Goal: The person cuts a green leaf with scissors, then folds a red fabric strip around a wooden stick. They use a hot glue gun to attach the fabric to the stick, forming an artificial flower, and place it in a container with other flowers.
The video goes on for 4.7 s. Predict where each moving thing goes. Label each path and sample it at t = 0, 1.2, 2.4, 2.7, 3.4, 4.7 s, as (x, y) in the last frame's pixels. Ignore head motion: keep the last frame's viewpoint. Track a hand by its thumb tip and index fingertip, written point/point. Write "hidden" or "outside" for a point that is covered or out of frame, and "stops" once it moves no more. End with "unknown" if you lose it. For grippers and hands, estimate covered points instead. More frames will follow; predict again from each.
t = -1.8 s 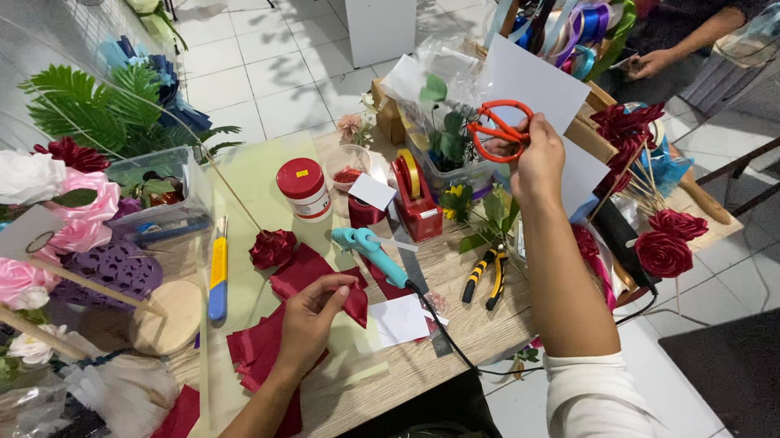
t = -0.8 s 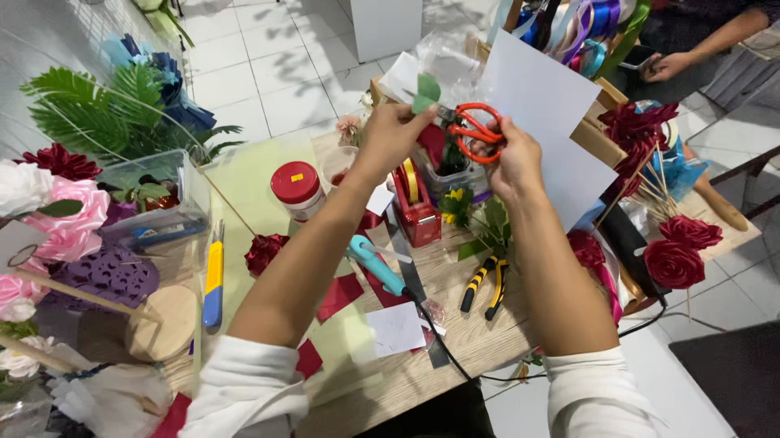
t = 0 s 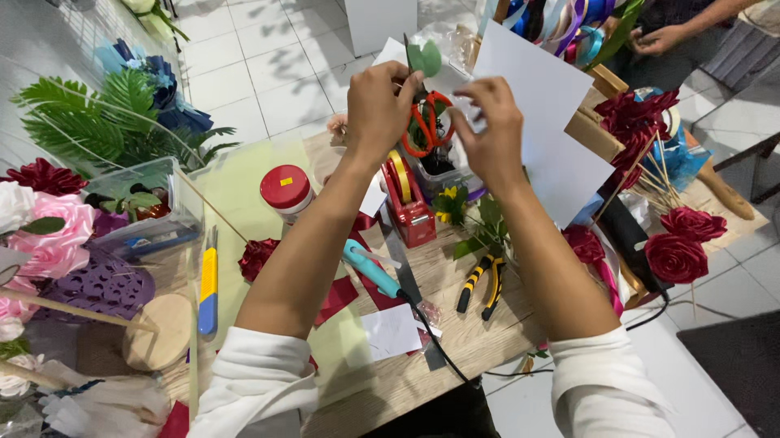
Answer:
orange-handled scissors: (423, 109) (435, 98) (448, 89) (450, 98) (446, 114) (428, 81)
green leaf sprig: (425, 60) (434, 57) (428, 53) (441, 59) (461, 79) (421, 38)
folded red fabric petal: hidden hidden (422, 99) (435, 110) hidden (416, 84)
left hand: (423, 73)/(416, 86) (423, 69)/(419, 69) (426, 69)/(426, 68) (443, 76)/(439, 79) (445, 89)/(449, 90) (409, 53)/(404, 51)
right hand: (449, 107)/(452, 92) (430, 129)/(433, 134) (459, 108)/(473, 80) (446, 125)/(470, 91) (475, 95)/(456, 99) (454, 122)/(453, 125)

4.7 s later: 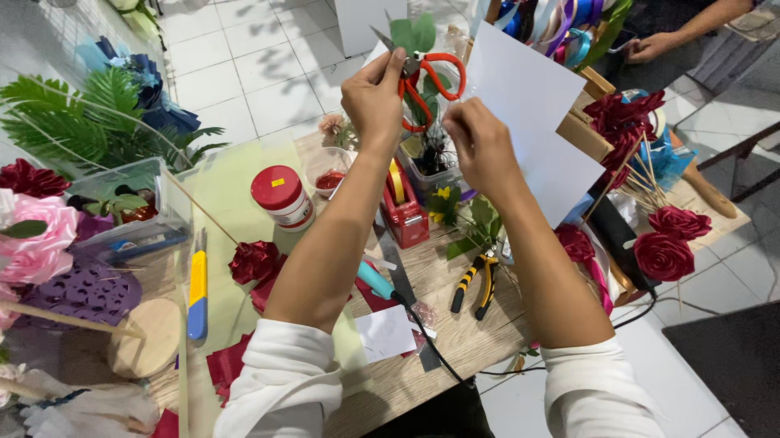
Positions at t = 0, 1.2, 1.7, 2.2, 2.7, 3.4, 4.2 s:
orange-handled scissors: (420, 80) (440, 90) (410, 96) (398, 85) (400, 81) (410, 78) (390, 65)
green leaf sprig: (413, 36) (415, 80) (413, 127) (421, 132) (416, 140) (419, 143) (403, 139)
folded red fabric petal: (408, 83) hidden hidden hidden (387, 113) (404, 115) (399, 103)
left hand: (402, 52)/(396, 50) (418, 82)/(407, 76) (400, 107)/(390, 115) (391, 99)/(388, 98) (397, 95)/(393, 100) (410, 92)/(404, 102) (392, 77)/(391, 84)
right hand: (447, 121)/(446, 124) (463, 57)/(455, 52) (459, 59)/(470, 38) (490, 115)/(476, 116) (452, 91)/(452, 82) (411, 112)/(414, 117) (445, 106)/(446, 113)

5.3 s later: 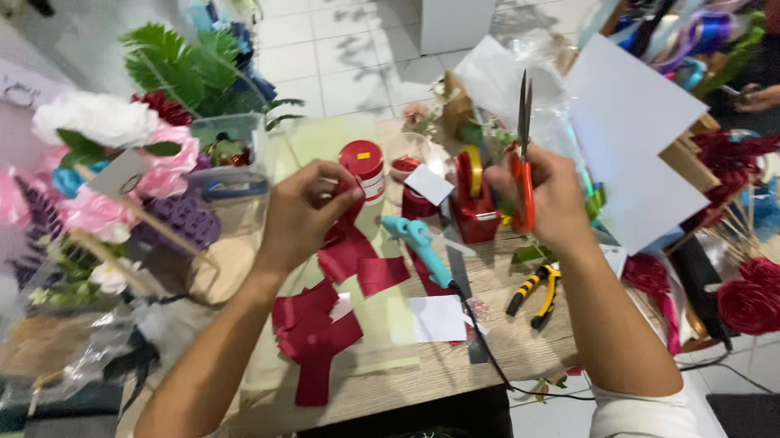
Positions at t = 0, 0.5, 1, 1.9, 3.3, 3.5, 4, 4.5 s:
orange-handled scissors: (523, 170) (430, 241) (402, 271) (417, 308) stops
folded red fabric petal: (347, 200) (344, 261) (357, 285) (331, 276) (342, 283) stops
left hand: (361, 197)/(354, 180) (356, 257)/(354, 240) (364, 297)/(361, 267) (341, 290)/(343, 273) (354, 293)/(354, 277) stops
right hand: (484, 174)/(505, 184) (400, 252)/(399, 232) (373, 284)/(375, 276) (410, 325)/(436, 312) (403, 327)/(432, 317) stops

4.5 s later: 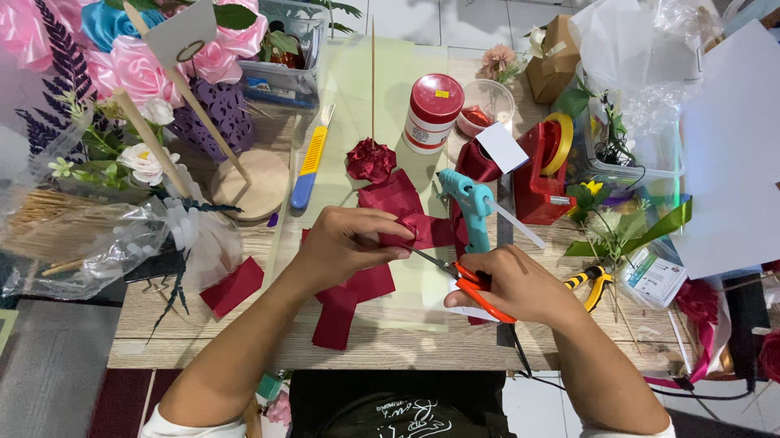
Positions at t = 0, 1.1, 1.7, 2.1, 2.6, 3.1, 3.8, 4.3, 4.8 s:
orange-handled scissors: (467, 280) (464, 283) (465, 284) (459, 288) (428, 298) stops
folded red fabric petal: (397, 235) (398, 241) (398, 248) (377, 207) (371, 207) (379, 209) (349, 173) (322, 165) (319, 161)
teal hot glue gun: (469, 198) (469, 198) (469, 198) (469, 198) (469, 198) (492, 184) (474, 194) stops
left hand: (403, 252)/(411, 236) (405, 262)/(413, 242) (409, 272)/(416, 247) (388, 220)/(387, 196) (380, 205)/(384, 193) (388, 208)/(392, 195) (352, 179)/(352, 164) (331, 170)/(323, 150) (328, 165)/(322, 147)
right hand: (448, 301)/(482, 293) (445, 300)/(479, 295) (450, 305)/(482, 294) (455, 307)/(477, 297) (472, 278)/(503, 281) (483, 216)/(487, 209) (452, 210)/(468, 204) (432, 281)/(448, 284) (368, 160)/(373, 141)

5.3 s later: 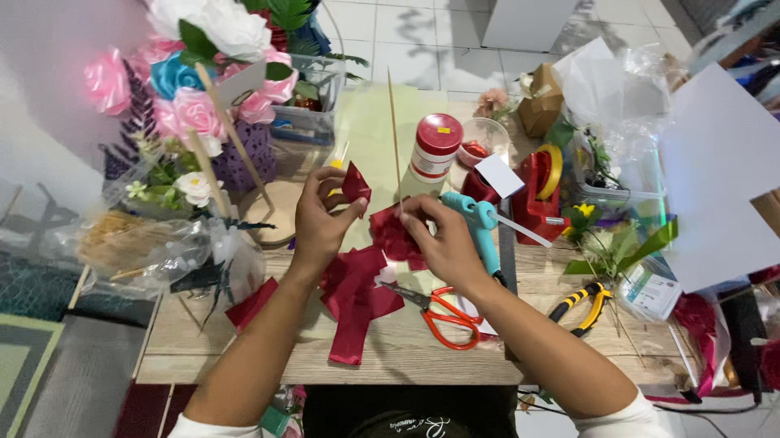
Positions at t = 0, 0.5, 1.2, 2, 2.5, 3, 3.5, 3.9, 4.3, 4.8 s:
folded red fabric petal: (355, 186) (391, 234) (401, 222) (384, 228) (385, 225) (387, 231) (391, 232) (391, 236) (393, 231) (394, 230)
red fabric rose on wooden stick: (396, 226) (410, 247) (417, 244) (402, 222) (403, 221) (402, 219) (404, 229) (405, 232) (406, 220) (409, 217)
left hand: (366, 203)/(347, 173) (397, 225)/(389, 220) (398, 223)/(411, 227) (402, 231)/(387, 200) (389, 217)/(381, 208) (408, 230)/(413, 218) (416, 239)/(404, 213) (413, 232)/(400, 225) (415, 234)/(412, 217) (412, 233)/(416, 217)
right hand: (405, 210)/(396, 211) (410, 239)/(403, 233) (426, 230)/(419, 222) (419, 234)/(422, 221) (412, 242)/(415, 231) (409, 246)/(412, 235) (417, 231)/(415, 230) stops

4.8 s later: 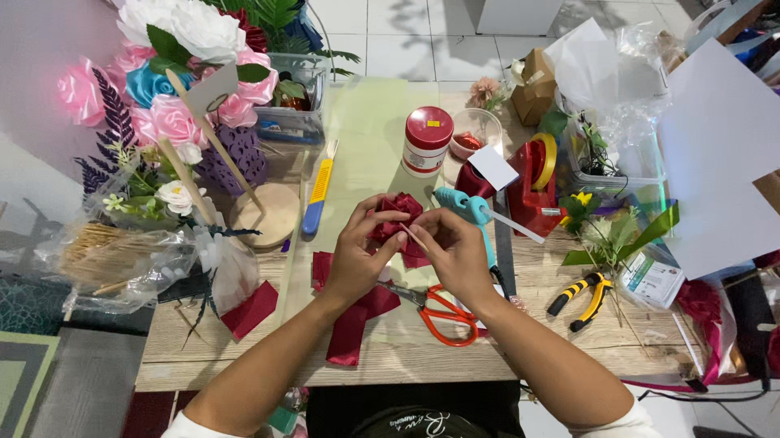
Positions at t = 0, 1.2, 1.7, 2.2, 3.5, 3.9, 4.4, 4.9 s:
folded red fabric petal: (385, 230) (390, 235) (372, 220) (374, 220) (388, 229) stops
teal hot glue gun: (468, 211) (468, 211) (468, 211) (468, 212) (477, 237) (476, 238) (476, 239) (496, 231)
left hand: (403, 232)/(406, 215) (408, 237)/(407, 223) (388, 215)/(384, 197) (389, 218)/(387, 201) (405, 234)/(407, 210) stops
right hand: (411, 228)/(411, 226) (417, 225)/(419, 227) (417, 283)/(421, 281) (466, 249)/(482, 235) (455, 252)/(454, 247) (456, 257)/(455, 246) (459, 259)/(459, 251) (469, 244)/(473, 244)

